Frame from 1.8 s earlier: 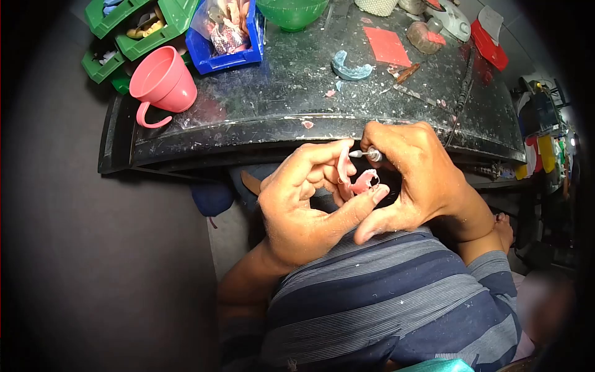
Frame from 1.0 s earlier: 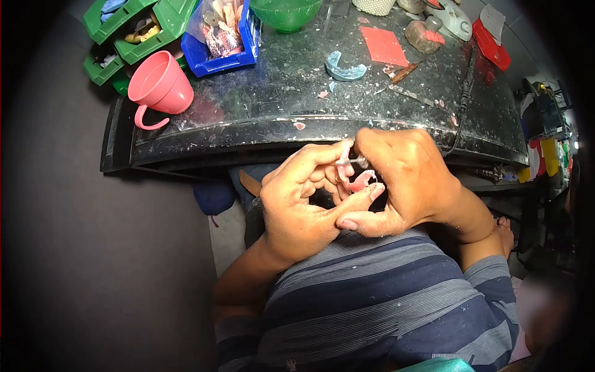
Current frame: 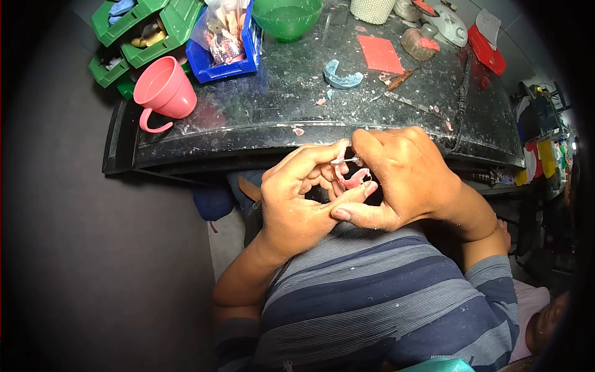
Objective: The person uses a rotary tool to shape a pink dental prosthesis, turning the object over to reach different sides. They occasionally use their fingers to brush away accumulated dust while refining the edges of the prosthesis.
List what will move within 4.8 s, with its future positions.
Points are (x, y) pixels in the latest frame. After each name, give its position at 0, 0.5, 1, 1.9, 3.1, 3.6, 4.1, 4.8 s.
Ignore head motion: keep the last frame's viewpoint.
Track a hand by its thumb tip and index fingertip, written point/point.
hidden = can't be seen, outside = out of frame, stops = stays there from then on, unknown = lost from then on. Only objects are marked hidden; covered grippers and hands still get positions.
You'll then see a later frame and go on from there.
rotary tool handpiece: (359, 161) (361, 160) (358, 158) (357, 162) (408, 193) (383, 173) (371, 166) (370, 169)
left hand: (359, 190)/(348, 146) (361, 189)/(348, 143) (359, 186)/(345, 142) (358, 185)/(344, 138) (334, 172)/(322, 147) (328, 169)/(333, 142) (328, 171)/(336, 148) (330, 170)/(339, 148)
right hand: (337, 214)/(369, 164) (340, 218)/(367, 160) (338, 216)/(365, 161) (337, 211)/(360, 163) (366, 192)/(365, 174) (357, 221)/(386, 180) (345, 197)/(382, 167) (350, 194)/(378, 169)

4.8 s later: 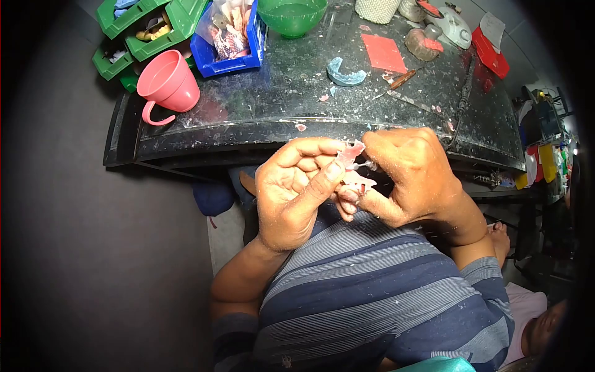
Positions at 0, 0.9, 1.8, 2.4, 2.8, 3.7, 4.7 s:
rotary tool handpiece: (372, 166) (371, 168) (369, 157) (369, 153) (367, 154) (368, 163) (366, 159)
left hand: (332, 165)/(341, 144) (330, 163)/(339, 142) (324, 160)/(335, 150) (326, 160)/(333, 148) (325, 161)/(337, 145) (332, 161)/(339, 148) (323, 157)/(328, 147)

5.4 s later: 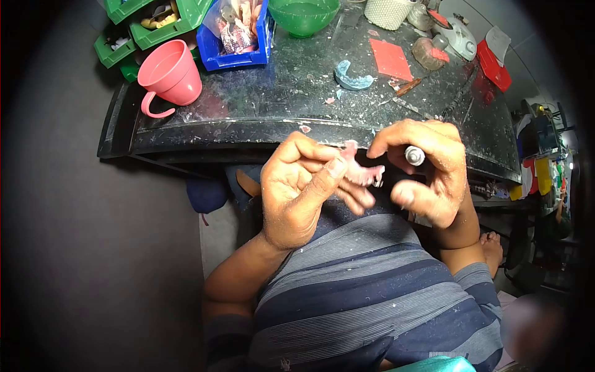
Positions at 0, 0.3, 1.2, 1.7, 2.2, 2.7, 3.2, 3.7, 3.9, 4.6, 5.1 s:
pink dental prosthesis: (355, 168) (361, 157) (360, 183) (362, 185) stops
rotary tool handpiece: (415, 156) (425, 163) (390, 182) (384, 194) (382, 193) (384, 195) (382, 191) (384, 196) (383, 192) (385, 196) (388, 202)
left hand: (332, 163)/(332, 154) (350, 177)/(338, 155) (373, 212)/(368, 151) (376, 213)/(370, 152) (377, 215)/(373, 155) stops
right hand: (391, 199)/(382, 153) (380, 155)/(378, 138) (365, 236)/(396, 185) (363, 234)/(370, 187) (359, 235)/(367, 185) (357, 238)/(366, 188) (359, 236)/(373, 187) (362, 238)/(371, 189) (362, 235)/(373, 187) (363, 236)/(372, 188) (364, 238)/(379, 192)

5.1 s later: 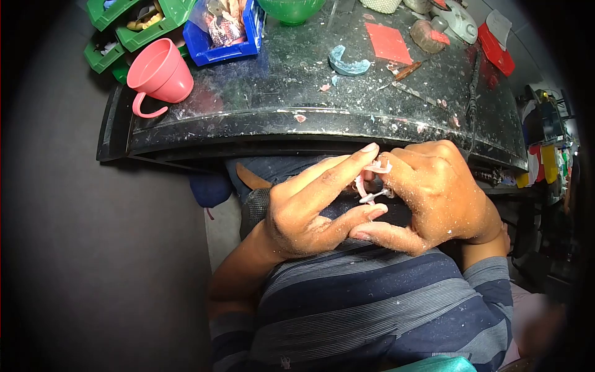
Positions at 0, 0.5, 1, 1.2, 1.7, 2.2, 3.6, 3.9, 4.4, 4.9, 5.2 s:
rotary tool handpiece: (389, 193) (388, 192) (390, 191) (386, 178) (388, 189) (387, 188) (381, 180) (385, 183) (380, 181) (379, 176) (391, 166)
left hand: (377, 209)/(372, 143) (375, 207)/(370, 143) (376, 209)/(370, 141) (379, 215)/(374, 146) (378, 210)/(373, 145) (377, 208)/(376, 146) (375, 212)/(360, 152) (370, 211)/(362, 154) (374, 207)/(362, 149) (370, 204)/(357, 148) (370, 203)/(352, 143)
right hand: (363, 232)/(378, 182) (357, 232)/(373, 180) (365, 228)/(378, 180) (364, 224)/(378, 171) (365, 232)/(373, 178) (368, 230)/(378, 177) (362, 222)/(394, 173) (364, 228)/(393, 176) (362, 223)/(388, 176) (358, 217)/(391, 174) (365, 223)/(407, 166)

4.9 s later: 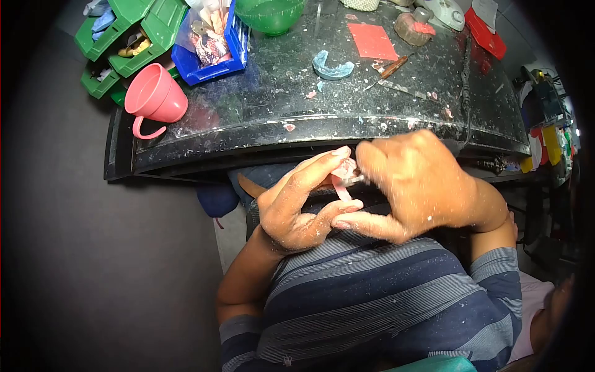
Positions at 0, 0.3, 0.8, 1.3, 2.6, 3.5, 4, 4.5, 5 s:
pink dental prosthesis: (341, 178) (340, 181) (337, 173) (332, 166) (320, 160) stops
rotary tool handpiece: (364, 178) (375, 167) (366, 167) (368, 163) (359, 163) (361, 162) (361, 164) (359, 166) (357, 167)
left hand: (358, 205)/(339, 153) (355, 205)/(332, 149) (345, 196)/(325, 148) (332, 196)/(320, 140) (332, 188)/(298, 147) (329, 190)/(293, 143) (334, 198)/(296, 149) (332, 189)/(292, 144) (332, 187)/(293, 147)
right hand: (346, 219)/(377, 174) (353, 224)/(391, 165) (346, 211)/(384, 165) (344, 203)/(389, 159) (334, 203)/(378, 166) (334, 203)/(376, 163) (335, 209)/(376, 165) (334, 204)/(375, 167) (335, 200)/(371, 168)

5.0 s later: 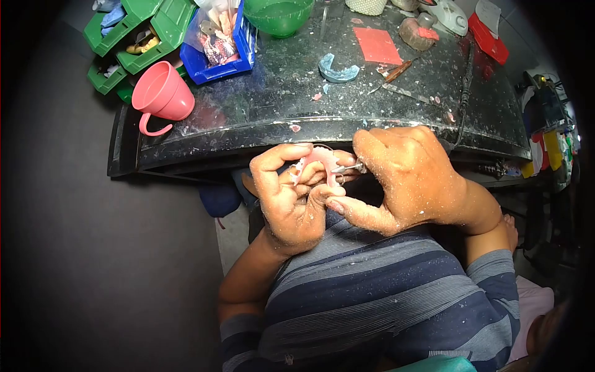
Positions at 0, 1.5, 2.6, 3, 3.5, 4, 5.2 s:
pink dental prosthesis: (322, 159) (317, 158) (309, 174) (332, 174) (339, 178) (329, 174) (332, 172)
rotary tool handpiece: (362, 167) (359, 173) (387, 170) (398, 153) (388, 157) (392, 154) (354, 157)
left hand: (337, 186)/(300, 147) (335, 179)/(297, 148) (344, 185)/(291, 171) (361, 212)/(318, 171) (349, 192)/(335, 137) (342, 191)/(329, 144) (337, 178)/(327, 141)
right hand: (339, 199)/(375, 169) (338, 205)/(363, 167) (364, 186)/(374, 176) (359, 155)/(362, 148) (357, 164)/(356, 149) (360, 156)/(366, 148) (331, 201)/(370, 160)

